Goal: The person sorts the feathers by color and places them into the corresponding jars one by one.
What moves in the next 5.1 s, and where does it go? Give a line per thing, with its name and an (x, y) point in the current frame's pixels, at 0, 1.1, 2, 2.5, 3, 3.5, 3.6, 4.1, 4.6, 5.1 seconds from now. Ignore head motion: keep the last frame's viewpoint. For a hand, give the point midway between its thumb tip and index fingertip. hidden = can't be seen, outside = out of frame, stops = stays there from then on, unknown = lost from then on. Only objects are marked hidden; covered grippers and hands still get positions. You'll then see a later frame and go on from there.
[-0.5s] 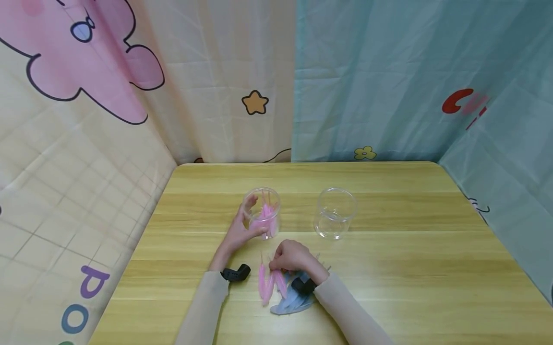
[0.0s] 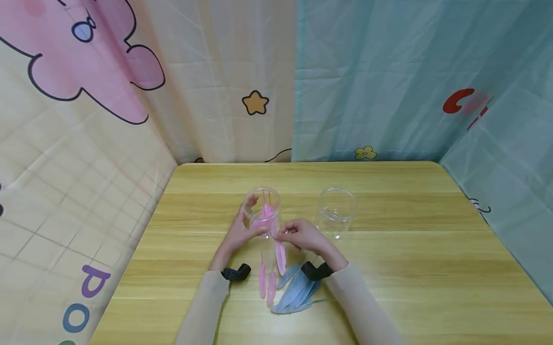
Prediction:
pink feather: (281, 256) (266, 217) hidden hidden hidden hidden hidden hidden hidden hidden
pink feather: (271, 287) (271, 287) (271, 289) (270, 284) (265, 216) (262, 214) (262, 215) hidden hidden hidden
right hand: (274, 239) (278, 215) (266, 277) (267, 271) (275, 206) (267, 203) (269, 205) (266, 253) (256, 273) (254, 271)

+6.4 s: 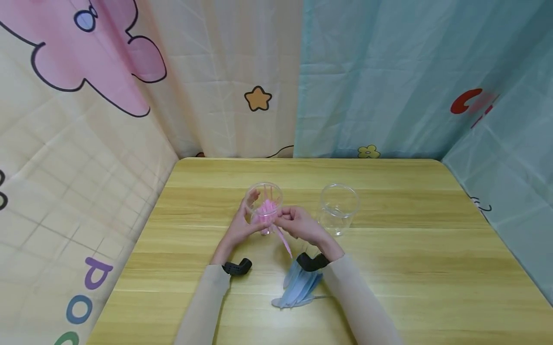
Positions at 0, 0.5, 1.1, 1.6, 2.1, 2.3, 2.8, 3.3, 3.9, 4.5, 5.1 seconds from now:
pink feather: (283, 240) (270, 192) hidden hidden hidden hidden hidden hidden hidden hidden hidden
right hand: (271, 222) (274, 172) (302, 179) (374, 184) (345, 207) (342, 209) stops

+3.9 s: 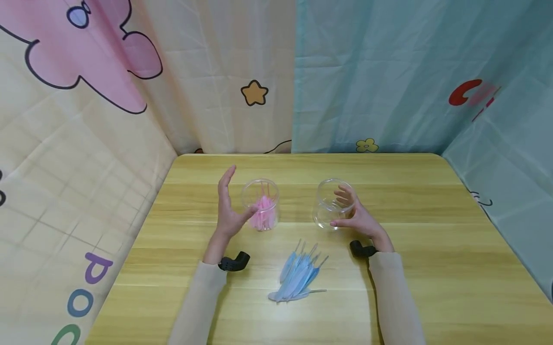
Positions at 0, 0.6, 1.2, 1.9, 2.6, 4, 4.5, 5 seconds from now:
light blue feather: hidden hidden hidden (291, 258) (332, 179) (333, 211) stops
left hand: (248, 190) (312, 260) (311, 263) (320, 241) (332, 163) (319, 266) (319, 261) (321, 250)

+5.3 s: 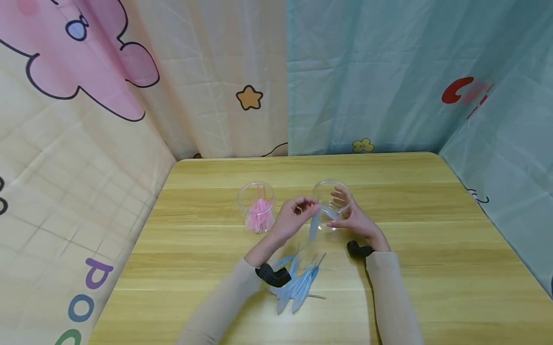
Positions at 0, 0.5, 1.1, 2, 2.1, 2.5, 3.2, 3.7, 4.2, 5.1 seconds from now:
light blue feather: (314, 226) (332, 183) (328, 208) (328, 208) (328, 208) (328, 208) hidden hidden hidden hidden
light blue feather: (293, 267) (293, 267) (293, 267) (289, 270) (289, 269) (293, 266) (318, 184) (328, 208) hidden hidden
left hand: (318, 208) (324, 170) (306, 217) (299, 253) (299, 253) (300, 245) (306, 164) (312, 174) (304, 236) (293, 265)

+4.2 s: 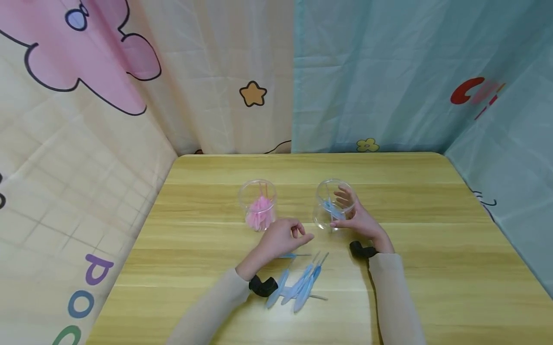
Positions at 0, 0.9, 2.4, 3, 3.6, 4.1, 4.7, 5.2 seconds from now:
light blue feather: (288, 256) (283, 270) hidden (329, 190) (331, 208) hidden hidden hidden
left hand: (306, 237) (294, 266) (302, 253) (326, 170) (318, 187) (316, 257) (317, 266) (316, 265)

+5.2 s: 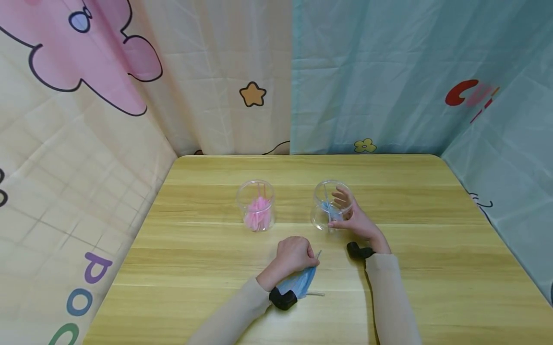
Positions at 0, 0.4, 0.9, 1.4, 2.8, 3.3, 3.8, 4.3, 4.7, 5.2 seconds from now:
light blue feather: (295, 282) (294, 282) (300, 278) (311, 249) (330, 211) hidden hidden hidden hidden hidden
light blue feather: hidden hidden hidden (298, 284) (298, 284) (298, 283) (298, 282) (305, 260) (323, 215) (333, 187)
left hand: (313, 265) (312, 264) (315, 257) (319, 225) (319, 235) (318, 268) (318, 262) (325, 232) (325, 181) (326, 161)

